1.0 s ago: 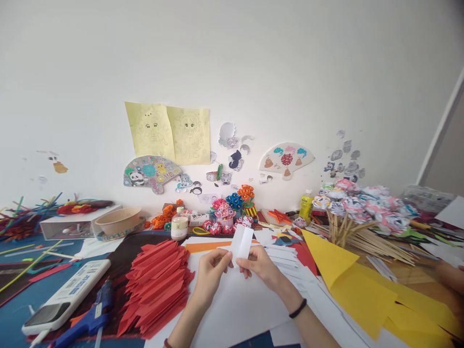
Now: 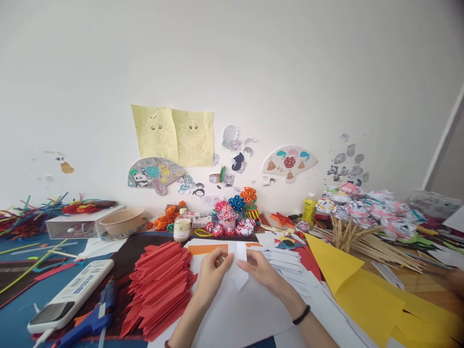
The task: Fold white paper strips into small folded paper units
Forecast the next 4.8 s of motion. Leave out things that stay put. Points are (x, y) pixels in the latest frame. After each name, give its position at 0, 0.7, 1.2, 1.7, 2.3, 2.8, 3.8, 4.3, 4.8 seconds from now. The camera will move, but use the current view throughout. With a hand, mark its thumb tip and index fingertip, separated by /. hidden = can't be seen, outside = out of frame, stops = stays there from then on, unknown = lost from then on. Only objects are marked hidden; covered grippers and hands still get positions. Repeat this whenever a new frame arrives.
left hand: (234, 254)/(232, 261) (232, 260)/(237, 251) (233, 254)/(233, 256) (235, 256)/(233, 259) (235, 258)/(233, 260) (232, 255)/(232, 258) (234, 256)/(234, 261) (234, 258)/(233, 270) (235, 258)/(233, 262)

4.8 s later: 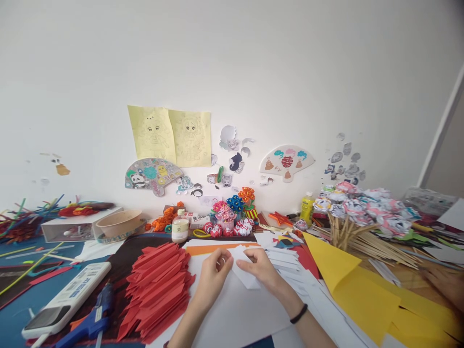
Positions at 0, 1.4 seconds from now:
folded white paper strip: (243, 266) (237, 246)
right hand: (237, 261)/(248, 270) (241, 254)/(242, 262)

